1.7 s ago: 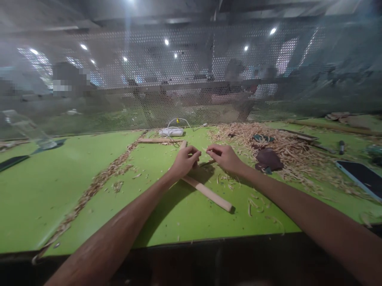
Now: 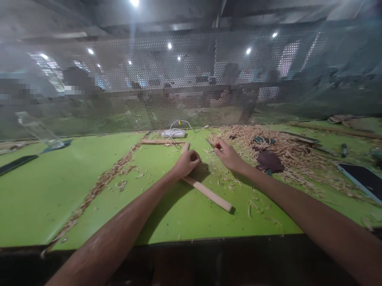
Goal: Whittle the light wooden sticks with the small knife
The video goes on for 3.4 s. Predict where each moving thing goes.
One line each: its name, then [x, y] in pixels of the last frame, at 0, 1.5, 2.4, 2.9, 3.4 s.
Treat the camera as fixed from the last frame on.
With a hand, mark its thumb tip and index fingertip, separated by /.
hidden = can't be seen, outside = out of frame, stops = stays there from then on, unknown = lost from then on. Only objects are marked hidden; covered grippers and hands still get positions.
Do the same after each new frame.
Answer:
small thin knife: [213, 146] [205, 164] stops
right hand: [214, 148]/[216, 151] [209, 165]/[208, 167] [205, 168]/[204, 168] stops

